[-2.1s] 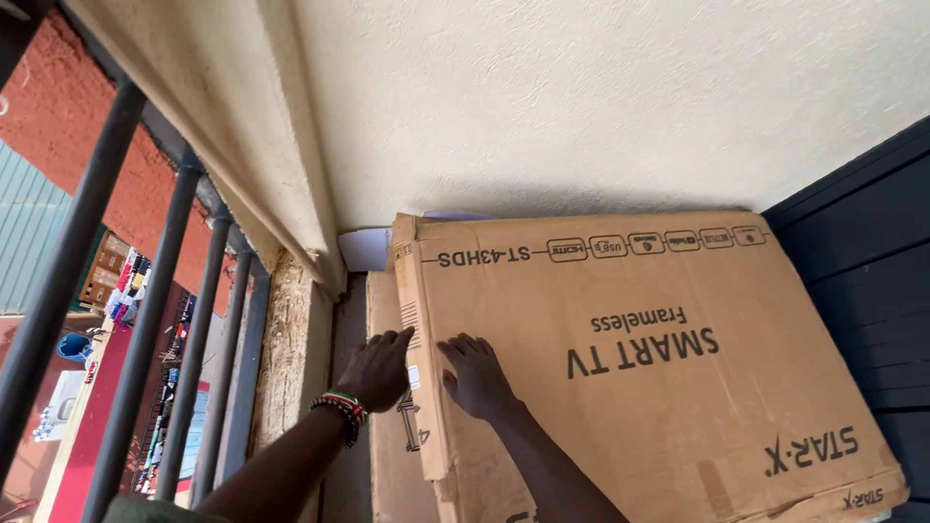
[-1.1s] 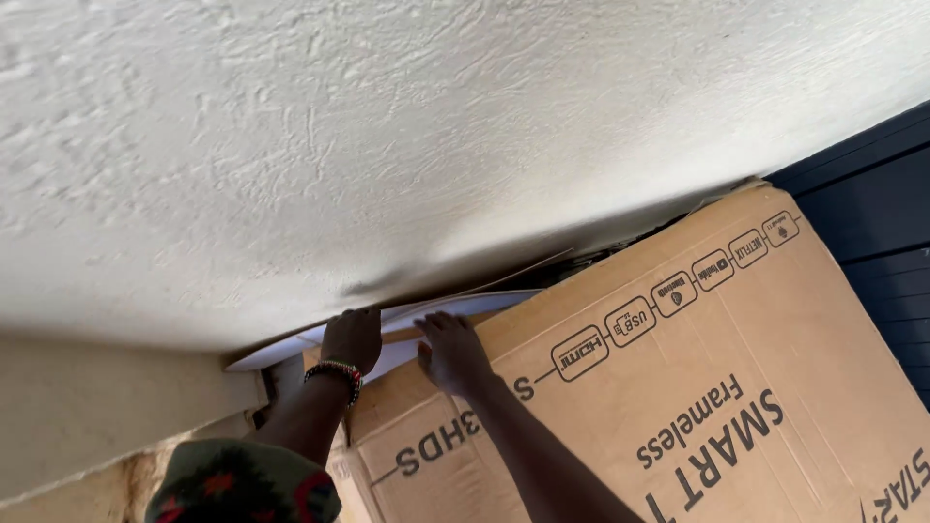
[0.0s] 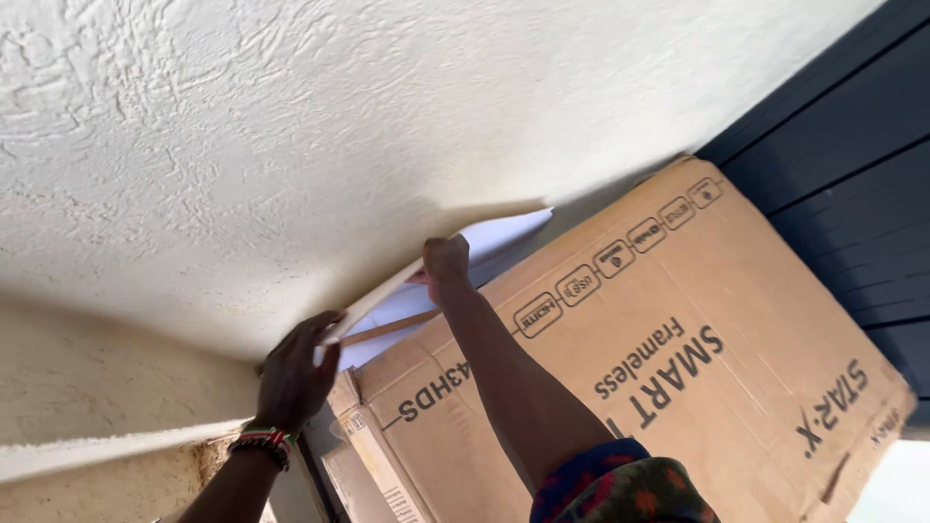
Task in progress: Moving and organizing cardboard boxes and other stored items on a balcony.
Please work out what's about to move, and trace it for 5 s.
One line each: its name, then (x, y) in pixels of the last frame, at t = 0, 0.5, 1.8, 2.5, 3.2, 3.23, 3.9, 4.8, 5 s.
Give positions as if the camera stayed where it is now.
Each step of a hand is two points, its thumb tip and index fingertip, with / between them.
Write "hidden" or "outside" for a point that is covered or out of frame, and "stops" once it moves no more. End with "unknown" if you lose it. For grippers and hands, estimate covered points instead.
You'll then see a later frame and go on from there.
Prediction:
white sheet with a reddish line: (436, 276) (589, 315) (597, 364) stops
white sheet with brown stains: hidden (345, 335) (345, 335) (345, 335) (345, 335) (345, 335) (352, 365) (364, 347) (381, 316)
light wooden frame: (400, 324) hidden (392, 351) (392, 339) (396, 347) (398, 346) (432, 355) stops
left hand: (340, 340)/(341, 315) (470, 344)/(478, 318) (362, 394)/(348, 365) (362, 389)/(344, 378) (359, 409)/(342, 420) (358, 409)/(343, 420) (355, 396)/(357, 365) (339, 407)/(342, 373) (339, 373)/(342, 341)
right hand: (427, 238)/(424, 233) (642, 305)/(655, 276) (389, 382)/(385, 357) (361, 392)/(367, 367) (370, 416)/(361, 406) (369, 416)/(360, 406) (377, 367)/(386, 364) (375, 348)/(374, 360) (385, 323)/(378, 337)

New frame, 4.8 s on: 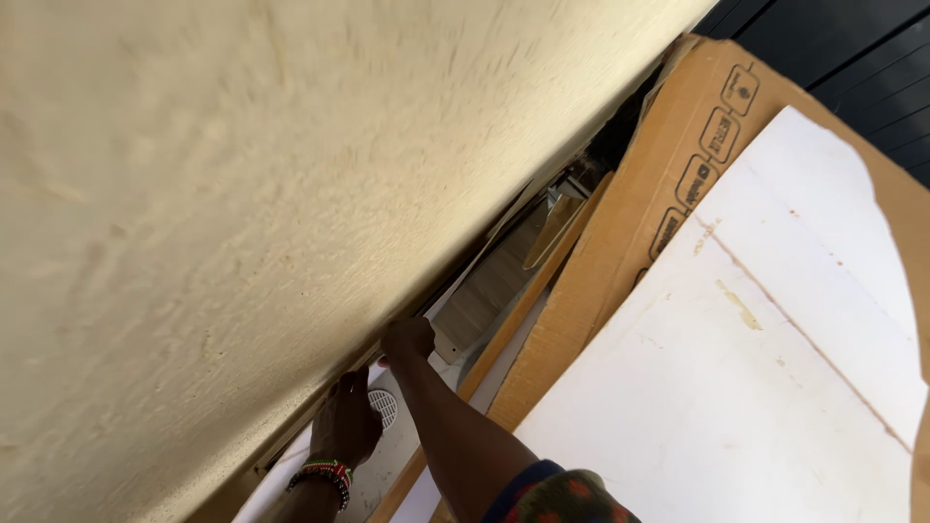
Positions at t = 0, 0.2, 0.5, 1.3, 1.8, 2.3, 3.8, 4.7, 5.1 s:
large Star-X TV cardboard box: (719, 378) (719, 378) (719, 378) (719, 378) (719, 378) (754, 281) (664, 112) stops
white sheet with brown stains: (385, 349) (398, 316) (470, 273) (727, 264) (767, 222) stops
light wooden frame: (487, 356) (487, 356) (487, 356) hidden hidden (475, 263) (514, 245) (511, 222) (482, 134)
left hand: (373, 409)/(362, 366) (362, 381)/(351, 338) (398, 321)/(397, 283) (586, 347)/(566, 280) (508, 361)/(449, 293) (520, 389)/(455, 338) (484, 356)/(492, 351) (489, 367)/(495, 356) (484, 349)/(491, 340)
right hand: (391, 324)/(394, 337) (398, 299)/(395, 320) (450, 225)/(460, 260) (701, 294)/(697, 300) (460, 307)/(459, 291) (455, 323)/(471, 329) (501, 334)/(506, 330) (494, 333)/(501, 332) (446, 309)/(456, 310)

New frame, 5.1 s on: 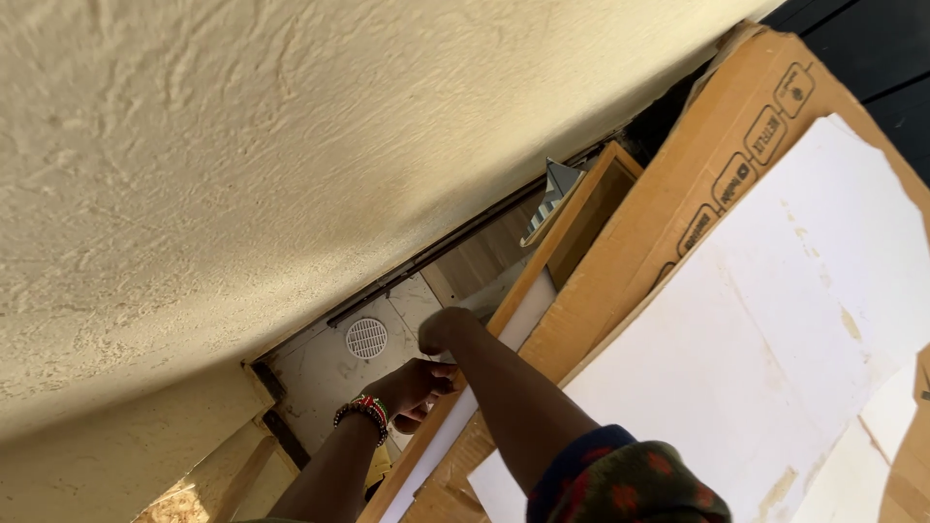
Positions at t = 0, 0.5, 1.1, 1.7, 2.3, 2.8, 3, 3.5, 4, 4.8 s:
long brown metal rod: (458, 238) (458, 238) (458, 238) (458, 238) (458, 238) (458, 238) (411, 238) (395, 241) (390, 263) (407, 305)
left hand: (449, 386)/(454, 375) (396, 368)/(401, 356) (328, 339)/(332, 318) (334, 329)/(329, 310) (343, 330)/(323, 324) (330, 341)/(315, 336) (328, 332)/(325, 326) (311, 327)/(314, 323) (326, 325)/(318, 325) (299, 347)/(312, 368)
right hand: (414, 337)/(421, 336) (361, 288)/(367, 301) (336, 347)/(350, 317) (347, 323)/(356, 301) (362, 336)/(358, 304) (362, 343)/(362, 328) (373, 337)/(377, 325) (366, 343)/(373, 332) (365, 352)/(369, 314) (341, 333)/(364, 312)

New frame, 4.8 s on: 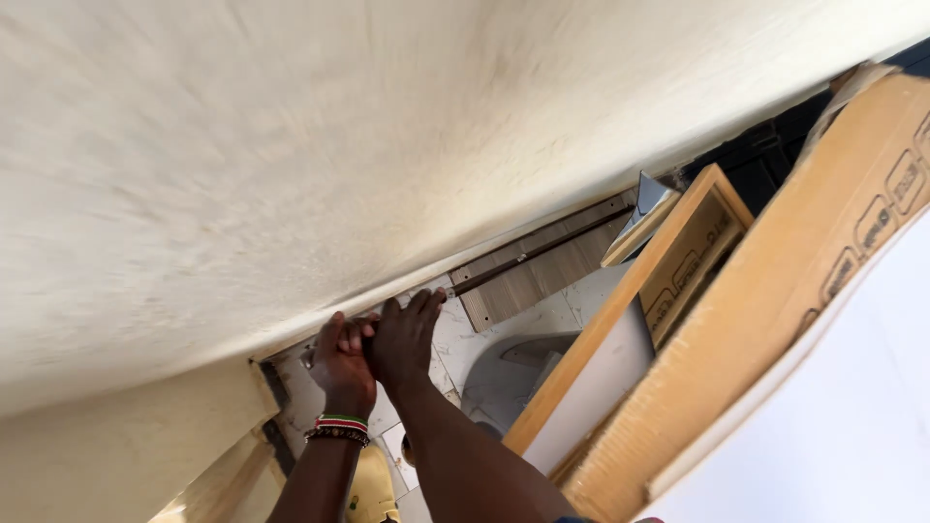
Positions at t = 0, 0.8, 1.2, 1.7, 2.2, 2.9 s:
long brown metal rod: (465, 286) (446, 325) (440, 392) (608, 456) (836, 453) outside
left hand: (336, 318)/(342, 340) (341, 306)/(343, 344) (344, 298)/(338, 342) (606, 422)/(576, 426) (585, 423)/(587, 362) outside
right hand: (372, 320)/(397, 308) (363, 305)/(382, 312) (351, 294)/(367, 297) (467, 350)/(487, 331) outside outside

